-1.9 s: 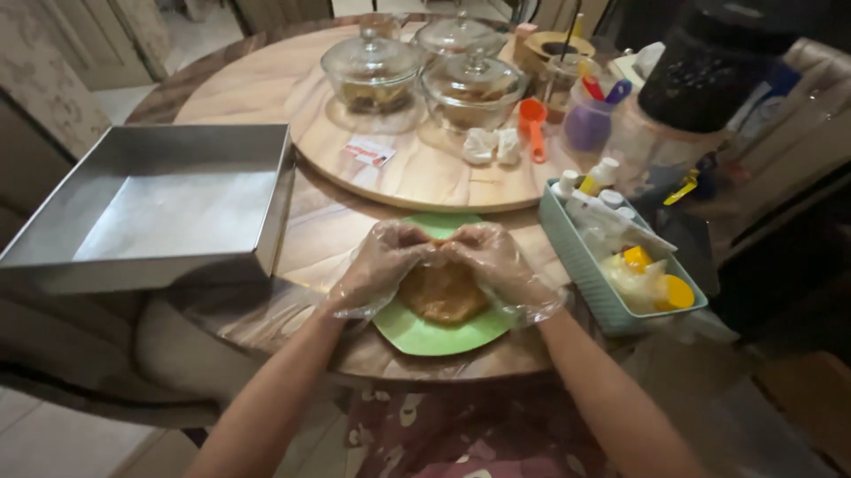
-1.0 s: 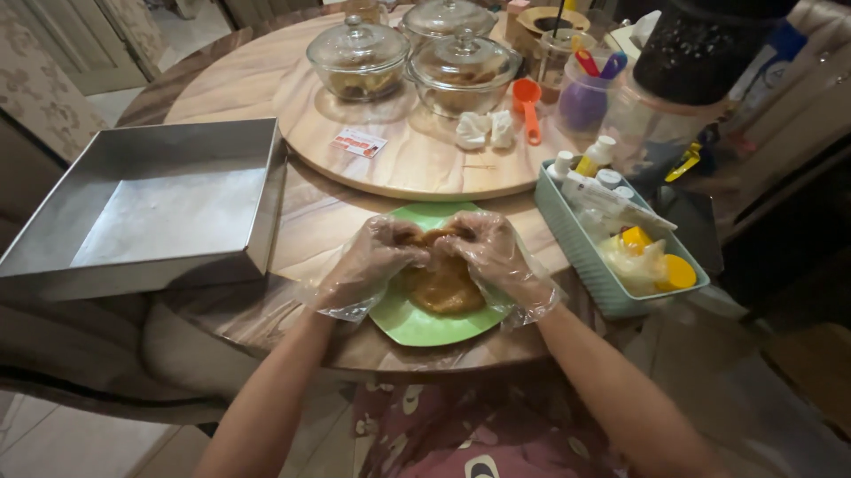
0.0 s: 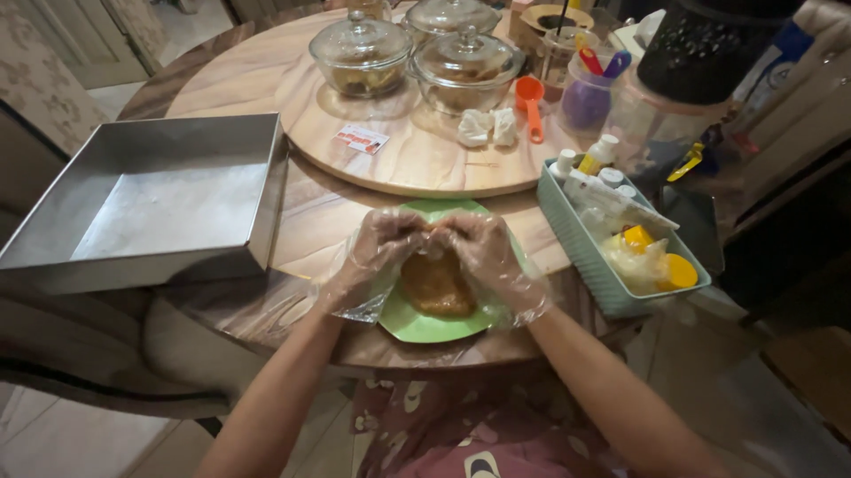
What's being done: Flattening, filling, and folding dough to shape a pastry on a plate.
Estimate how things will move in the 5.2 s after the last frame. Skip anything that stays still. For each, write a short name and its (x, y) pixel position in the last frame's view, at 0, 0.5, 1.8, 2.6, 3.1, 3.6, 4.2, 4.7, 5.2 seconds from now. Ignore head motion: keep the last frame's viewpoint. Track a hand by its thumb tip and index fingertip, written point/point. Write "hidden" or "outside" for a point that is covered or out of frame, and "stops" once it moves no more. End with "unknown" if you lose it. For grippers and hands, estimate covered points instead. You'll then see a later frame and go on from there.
flattened brown dough: (436, 275) (436, 249) (440, 253) (432, 265) (436, 264) (442, 245) (444, 245) (441, 269) (446, 245)
left hand: (434, 238)/(439, 239) (446, 259)/(438, 251) (431, 243)/(438, 247) (434, 228)/(442, 227) (427, 239)/(428, 238) (443, 251)/(441, 243) (447, 248)/(437, 237) (436, 260)/(431, 235) (455, 269)/(444, 251)
right hand: (435, 229)/(430, 228) (417, 259)/(426, 217) (451, 211)/(446, 210) (446, 238)/(438, 223) (443, 219)/(436, 217) (463, 210)/(457, 213) (439, 232)/(452, 215) (419, 273)/(418, 228) (436, 230)/(444, 199)

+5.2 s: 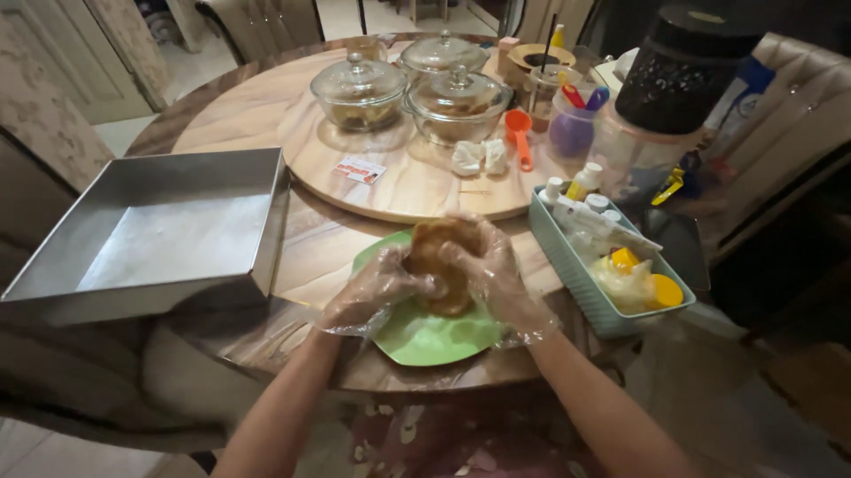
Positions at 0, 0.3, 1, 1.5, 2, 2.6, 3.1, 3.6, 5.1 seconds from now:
flattened brown dough: (444, 266) (434, 279) (447, 263) (439, 282) (443, 272) (436, 282) stops
left hand: (453, 289)/(443, 272) (428, 260)/(430, 254) (467, 272)/(459, 251) (439, 267)/(445, 265) (444, 284)/(436, 255) (431, 280)/(436, 270) (449, 290)/(447, 256) (440, 284)/(434, 248) (440, 283)/(437, 255)
right hand: (434, 251)/(441, 222) (440, 242)/(437, 233) (458, 234)/(454, 225) (443, 244)/(437, 240) (449, 249)/(446, 236) (432, 261)/(429, 245) (424, 284)/(423, 241) (424, 301)/(427, 267) (440, 297)/(438, 280)

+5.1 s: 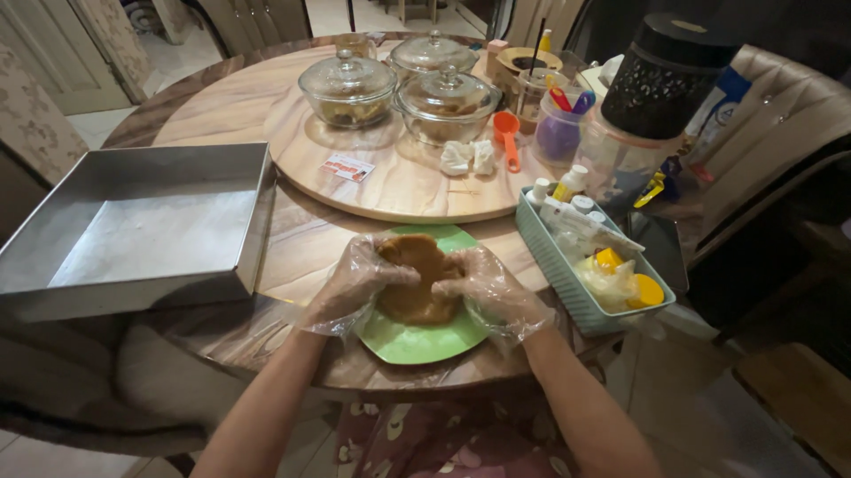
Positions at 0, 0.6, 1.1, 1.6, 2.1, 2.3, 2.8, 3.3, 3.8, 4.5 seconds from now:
flattened brown dough: (418, 280) (421, 309) (406, 301) (406, 301) (421, 307) (418, 309) (422, 295) (412, 292) (415, 285) (414, 292)
left hand: (427, 280)/(424, 252) (431, 296)/(426, 263) (485, 297)/(477, 279) (492, 328)/(497, 314) (389, 315)/(378, 266) (399, 309)/(401, 276) (410, 283)/(406, 276) (404, 277)/(402, 263) (414, 277)/(417, 258) (427, 266)/(423, 272)
right hand: (426, 294)/(424, 277) (498, 209)/(470, 192) (510, 206)/(507, 186) (464, 190)/(447, 166) (396, 294)/(399, 253) (398, 295)/(394, 278) (419, 283)/(419, 272) (397, 300)/(406, 278) (427, 268)/(426, 256) (414, 275)/(412, 260)

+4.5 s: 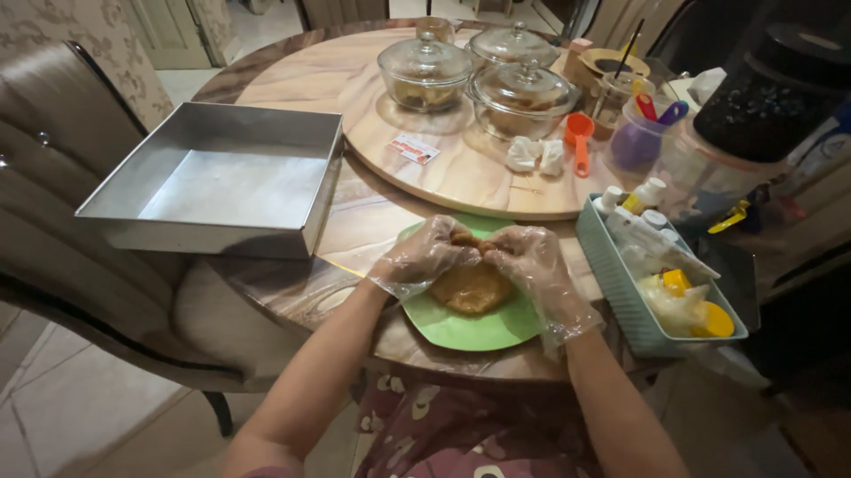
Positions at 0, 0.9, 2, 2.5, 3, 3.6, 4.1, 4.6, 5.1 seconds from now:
left hand: (486, 256)/(480, 261) (483, 272)/(488, 260) (473, 256)/(471, 249) (484, 253)/(485, 248) (473, 279)/(481, 259) (462, 261)/(460, 261) (455, 261)/(461, 261) (454, 258)/(457, 259) (451, 261)/(455, 264)
right hand: (473, 262)/(473, 247) (486, 239)/(482, 249) (480, 232)/(476, 232) (476, 232)/(471, 229) (475, 251)/(479, 244) (480, 240)/(481, 247) (462, 251)/(473, 263) (473, 248)/(479, 255) (481, 252)/(488, 257)

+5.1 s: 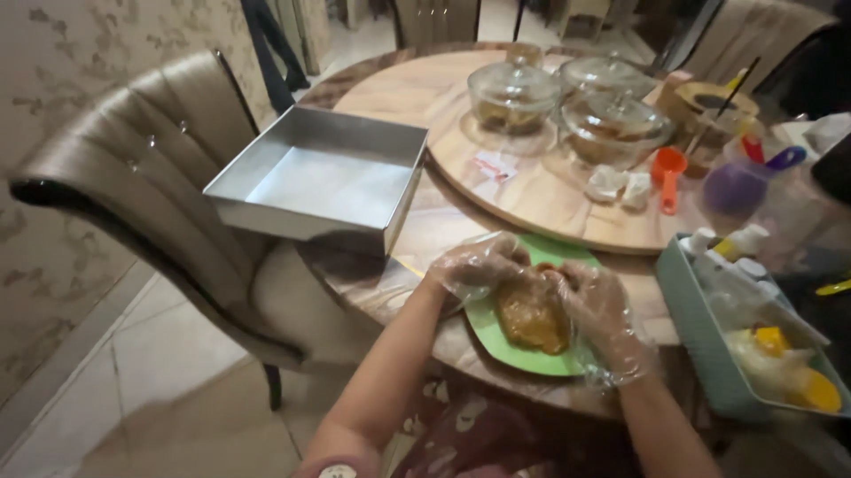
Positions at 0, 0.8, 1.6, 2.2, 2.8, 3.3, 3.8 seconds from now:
left hand: (522, 283)/(524, 286) (526, 287)/(531, 285) (544, 284)/(541, 282) (539, 284)/(542, 288) (549, 282)/(542, 284) (540, 281)/(548, 284) (549, 291)/(547, 276)
right hand: (551, 279)/(557, 285) (525, 292)/(531, 283) (548, 269)/(541, 263) (547, 270)/(541, 269) (550, 283)/(552, 278) (550, 279)/(549, 280) (547, 275)/(547, 284)

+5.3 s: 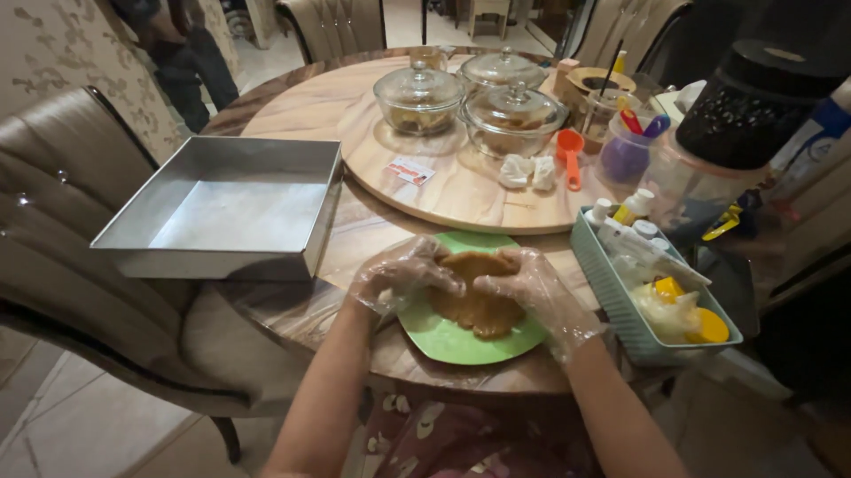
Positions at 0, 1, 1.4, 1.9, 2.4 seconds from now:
flattened brown dough: (476, 292) (480, 299) (473, 297) (474, 304) (473, 315)
left hand: (451, 280)/(455, 279) (470, 298)/(465, 290) (467, 278)/(462, 280) (469, 271)/(465, 271) (452, 296)/(454, 280)
right hand: (462, 293)/(471, 269) (463, 275)/(469, 268) (467, 263)/(469, 261) (471, 264)/(467, 246) (465, 282)/(462, 274)

